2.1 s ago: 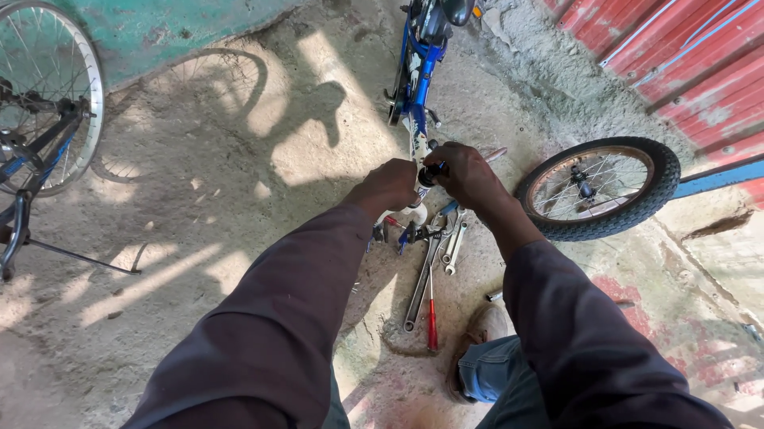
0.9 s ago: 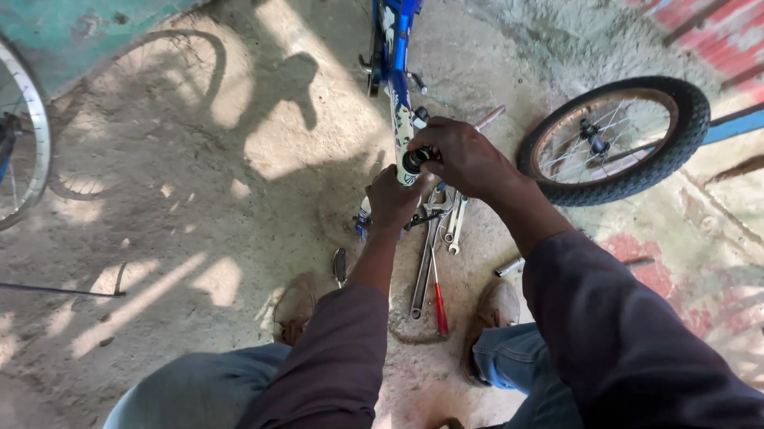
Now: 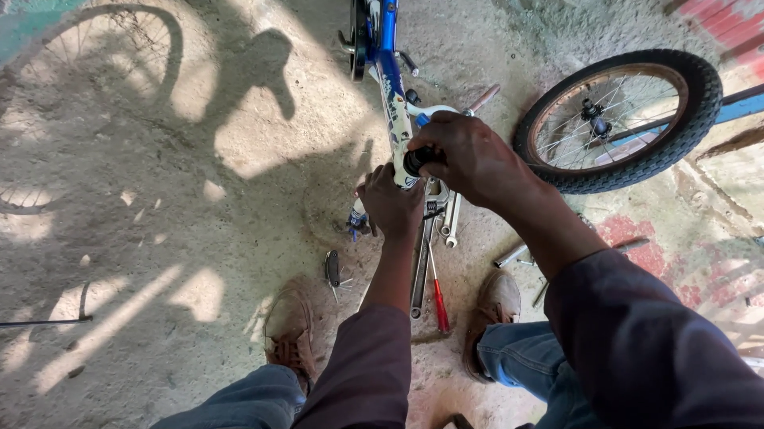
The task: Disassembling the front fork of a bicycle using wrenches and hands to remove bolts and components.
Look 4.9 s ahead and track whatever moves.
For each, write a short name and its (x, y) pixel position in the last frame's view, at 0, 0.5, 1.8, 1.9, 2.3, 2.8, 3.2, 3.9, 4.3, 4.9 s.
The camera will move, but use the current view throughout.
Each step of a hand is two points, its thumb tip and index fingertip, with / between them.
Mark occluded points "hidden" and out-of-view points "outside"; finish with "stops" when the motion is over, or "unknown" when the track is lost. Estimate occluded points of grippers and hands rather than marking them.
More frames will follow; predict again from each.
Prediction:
right hand: (420, 175)/(415, 151) (425, 176)/(416, 151) (424, 174)/(423, 149) (421, 173)/(427, 148) (436, 158)/(422, 145) (429, 145)/(429, 144) (434, 177)/(418, 144) (417, 172)/(448, 157) (421, 186)/(421, 136) (429, 174)/(436, 148)

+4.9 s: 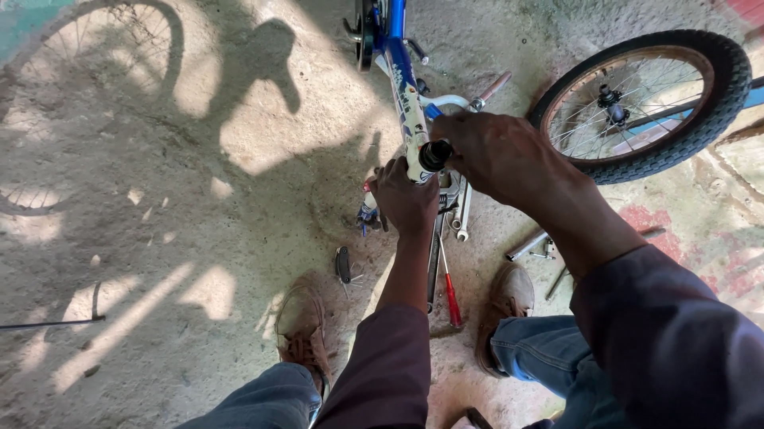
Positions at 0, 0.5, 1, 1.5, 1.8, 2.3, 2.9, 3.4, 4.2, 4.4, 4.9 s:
blue and white bicycle frame: (399, 62) (397, 62) (399, 63) (401, 62) (402, 63) (399, 65) (403, 59) (401, 51) (396, 43) (394, 45) (394, 52)
white bicycle fork: (370, 201) (369, 201) (370, 201) (370, 199) (371, 199) (370, 200) (370, 204) (371, 206) (414, 198) stops
large adjustable wrench: (436, 250) (436, 250) (436, 250) (436, 250) (436, 250) (436, 250) (436, 250) (452, 235) (532, 183) (520, 170) (513, 170)
left hand: (434, 173)/(416, 174) (435, 169)/(416, 172) (435, 175)/(416, 173) (434, 176)/(417, 174) (434, 176)/(418, 174) (433, 171)/(416, 175) (436, 164)/(412, 171) (421, 163)/(410, 175) (421, 192)/(402, 187) stops
right hand: (440, 167)/(448, 140) (437, 173)/(450, 132) (425, 153)/(467, 155) (426, 164)/(462, 149) (431, 166)/(448, 145) (428, 165)/(437, 145) (437, 258)/(451, 268) (431, 261)/(441, 267) (539, 204)/(551, 190) (538, 186)/(549, 174) (533, 167)/(549, 163)

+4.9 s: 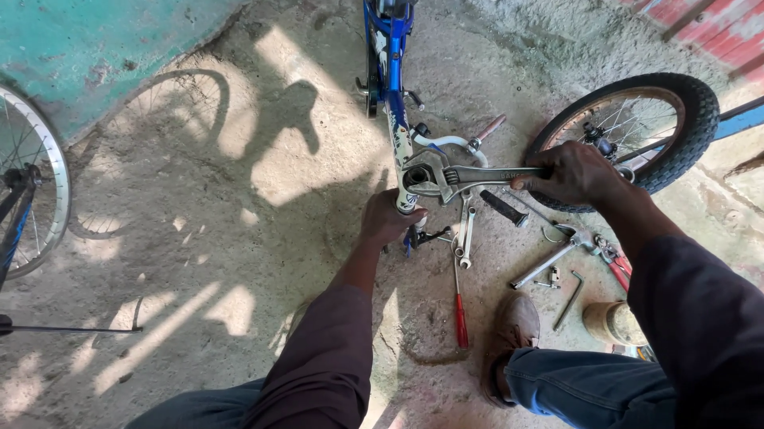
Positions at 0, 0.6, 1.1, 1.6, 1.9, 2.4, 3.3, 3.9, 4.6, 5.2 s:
blue and white bicycle frame: (395, 95) (393, 99) (396, 101) (398, 100) (399, 99) (398, 97) (405, 102) (401, 96) (370, 99) (390, 99)
white bicycle fork: (418, 220) (417, 221) (418, 220) (418, 219) (420, 218) hidden hidden (423, 212) (391, 211) (410, 218)
large adjustable wrench: (477, 175) (470, 163) (475, 199) (478, 201) (473, 233) (439, 266) (433, 266) (508, 228) (453, 241) (444, 258)
left hand: (424, 212)/(408, 206) (424, 214)/(409, 205) (426, 212)/(410, 205) (427, 212)/(410, 205) (421, 210)/(409, 204) (422, 207)/(409, 204) (411, 211)/(408, 208) (426, 210)/(411, 205) (400, 217)/(389, 204) (411, 224)/(405, 208)
right hand: (517, 183)/(535, 180) (506, 162)/(529, 166) (522, 217)/(530, 221) (516, 218)/(551, 240) (499, 248)/(507, 291) (450, 272)/(431, 301) (426, 274)/(403, 299) (499, 245)/(475, 266) (454, 269)/(463, 261) (414, 209)/(409, 203)

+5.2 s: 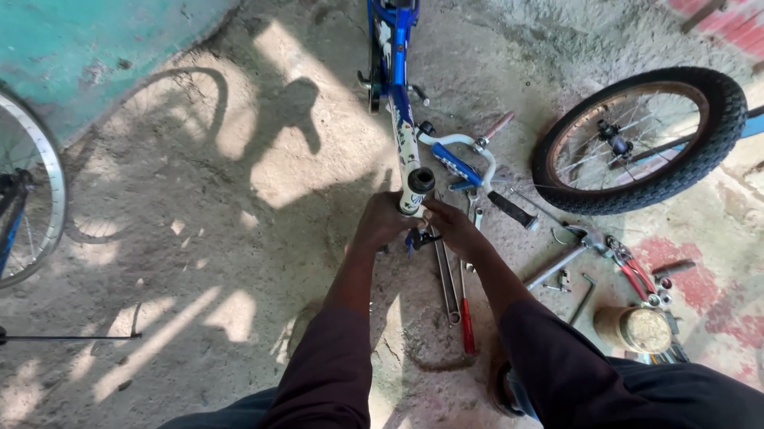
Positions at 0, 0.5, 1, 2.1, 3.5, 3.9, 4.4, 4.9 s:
white bicycle fork: (419, 219) (423, 213) (422, 215) (399, 214) stops
left hand: (420, 226)/(414, 209) (426, 223)/(413, 210) (422, 220)/(412, 208) (337, 191)/(381, 198) (355, 219)/(356, 229) (353, 230)/(385, 233) (369, 227)/(391, 234) (365, 232)/(391, 240)
right hand: (423, 211)/(418, 203) (427, 211)/(419, 200) (445, 226)/(447, 231) (453, 180)/(420, 188) (457, 184)/(429, 188) (453, 180)/(424, 186) (436, 181)/(413, 190) (439, 181)/(415, 188)

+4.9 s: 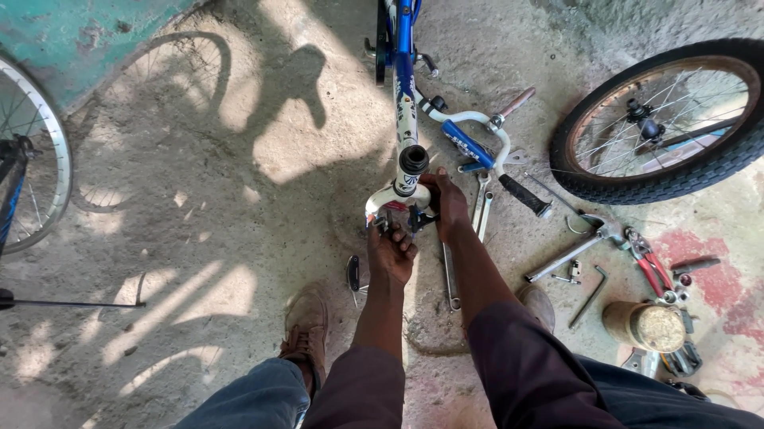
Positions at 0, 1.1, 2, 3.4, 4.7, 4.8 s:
blue and white bicycle frame: (405, 69) (415, 65) (415, 65) (397, 9) (408, 31) (408, 31)
white bicycle fork: (399, 195) (415, 194) (415, 194) (407, 164) (414, 143) (414, 143)
left hand: (367, 218)/(393, 227) (381, 233)/(391, 233) (421, 254)/(405, 249) (418, 151)/(411, 151) (402, 148)/(385, 124) (400, 159)/(381, 136)
right hand: (446, 166)/(421, 173) (465, 184)/(448, 188) (523, 233)/(521, 218) (400, 123)/(423, 110) (450, 142)/(472, 124) (481, 143)/(493, 120)

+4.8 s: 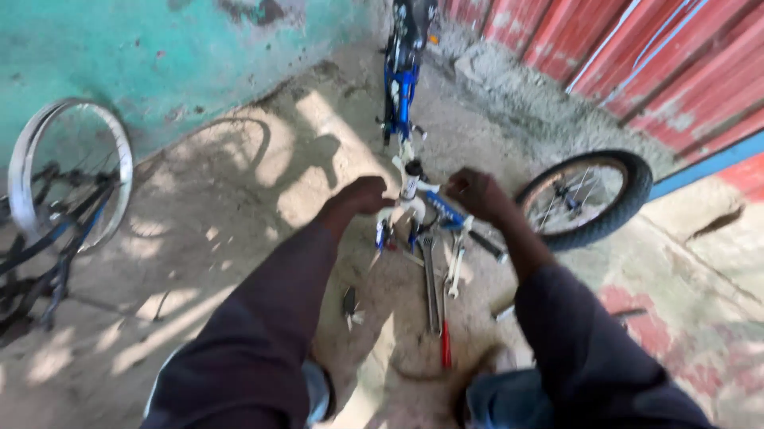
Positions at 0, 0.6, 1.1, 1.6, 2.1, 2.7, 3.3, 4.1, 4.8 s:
folding hex key set: (350, 304) (350, 304) (350, 304) (350, 304) (350, 304) (350, 304) (430, 248) (455, 203) (446, 201)
left hand: (396, 204)/(384, 192) (396, 229)/(382, 213) (389, 228)/(379, 216) (398, 242)/(390, 233) (384, 223)/(380, 224) (362, 254)/(356, 254) (425, 257)/(430, 242) (430, 198)/(441, 182) (419, 183)/(425, 180)
right hand: (448, 192)/(455, 181) (474, 213)/(469, 207) (513, 221)/(513, 215) (469, 226)/(475, 231) (466, 240)/(465, 232) (448, 257)/(443, 249) (444, 234)/(454, 221) (448, 221)/(450, 191) (446, 220)/(448, 186)

